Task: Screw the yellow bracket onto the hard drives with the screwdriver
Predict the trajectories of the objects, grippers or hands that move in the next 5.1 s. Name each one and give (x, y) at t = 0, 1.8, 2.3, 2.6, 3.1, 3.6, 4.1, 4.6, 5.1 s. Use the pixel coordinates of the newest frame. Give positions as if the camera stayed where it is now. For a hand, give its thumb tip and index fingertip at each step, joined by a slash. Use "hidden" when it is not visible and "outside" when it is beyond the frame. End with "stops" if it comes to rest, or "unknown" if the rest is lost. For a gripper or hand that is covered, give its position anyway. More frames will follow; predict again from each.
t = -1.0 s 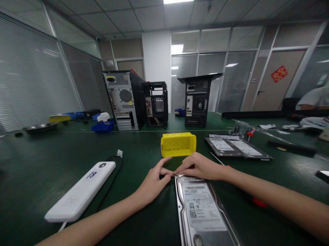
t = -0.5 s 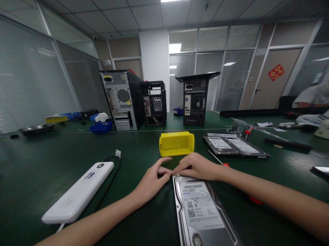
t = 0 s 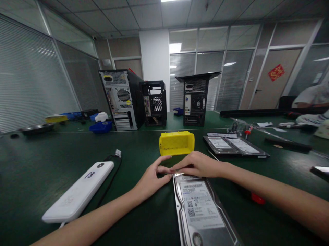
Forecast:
red and black screwdriver: (247, 191) (219, 142) (197, 124) (208, 106) (194, 129) (182, 139) stops
right hand: (180, 174)/(169, 172) (226, 151)/(218, 143) (209, 121)/(200, 112) (219, 109)/(220, 99) (206, 125)/(203, 109) (189, 134)/(184, 118) (187, 134)/(182, 119) (186, 134)/(182, 120) (182, 133)/(178, 116)

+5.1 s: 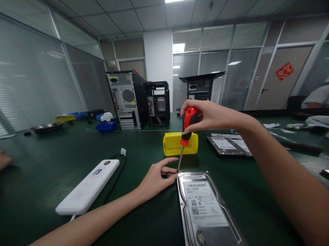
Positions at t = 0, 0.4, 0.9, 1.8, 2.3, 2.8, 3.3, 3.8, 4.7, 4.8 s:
right hand: (187, 133)/(182, 117) (187, 133)/(181, 115) (187, 133)/(180, 114) (175, 120)/(171, 114) (173, 119)/(169, 109) (178, 118)/(167, 110) (170, 126)/(169, 116) (173, 118)/(164, 111) (174, 116)/(168, 117) (176, 112)/(167, 116)

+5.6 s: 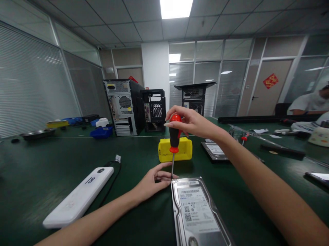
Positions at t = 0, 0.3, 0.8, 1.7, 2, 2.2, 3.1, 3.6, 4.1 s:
left hand: (172, 183)/(173, 164) (171, 179)/(173, 165) stops
right hand: (168, 125)/(167, 123) (173, 119)/(163, 120) (168, 125)/(168, 126) (171, 120)/(158, 116) (168, 123)/(165, 125) (172, 119)/(164, 125) (168, 125)/(164, 125) (166, 127)/(167, 125) (167, 126)/(161, 123)

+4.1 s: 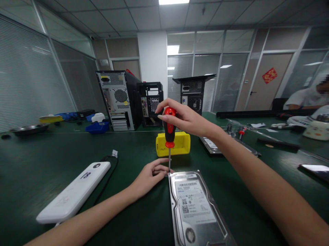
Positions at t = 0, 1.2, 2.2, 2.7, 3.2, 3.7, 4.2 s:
right hand: (163, 118)/(157, 115) (171, 114)/(163, 116) (166, 114)/(162, 117) (165, 115)/(160, 120) (160, 116)/(161, 120) (158, 120)/(156, 119) (162, 115)/(155, 119)

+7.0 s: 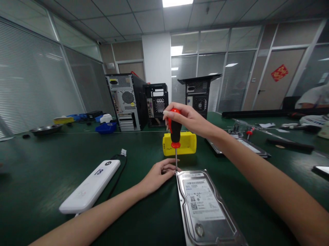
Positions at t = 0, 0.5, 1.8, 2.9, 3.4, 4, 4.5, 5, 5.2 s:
right hand: (169, 113)/(166, 120) (172, 114)/(173, 117) (173, 112)/(177, 113) (176, 103)/(167, 111) (167, 110)/(166, 114) (166, 108)/(168, 116) (173, 105)/(170, 113) (169, 112)/(171, 112) (167, 113)/(171, 110)

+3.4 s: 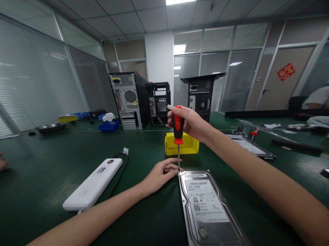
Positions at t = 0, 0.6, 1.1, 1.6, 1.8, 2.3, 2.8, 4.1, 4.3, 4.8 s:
right hand: (171, 109)/(170, 113) (170, 106)/(171, 115) (176, 103)/(174, 112) (172, 111)/(174, 111) (171, 111)/(174, 108) (170, 117)/(174, 115) (173, 114)/(172, 111) (165, 121)/(164, 117) (168, 122)/(165, 108) (166, 121)/(164, 117)

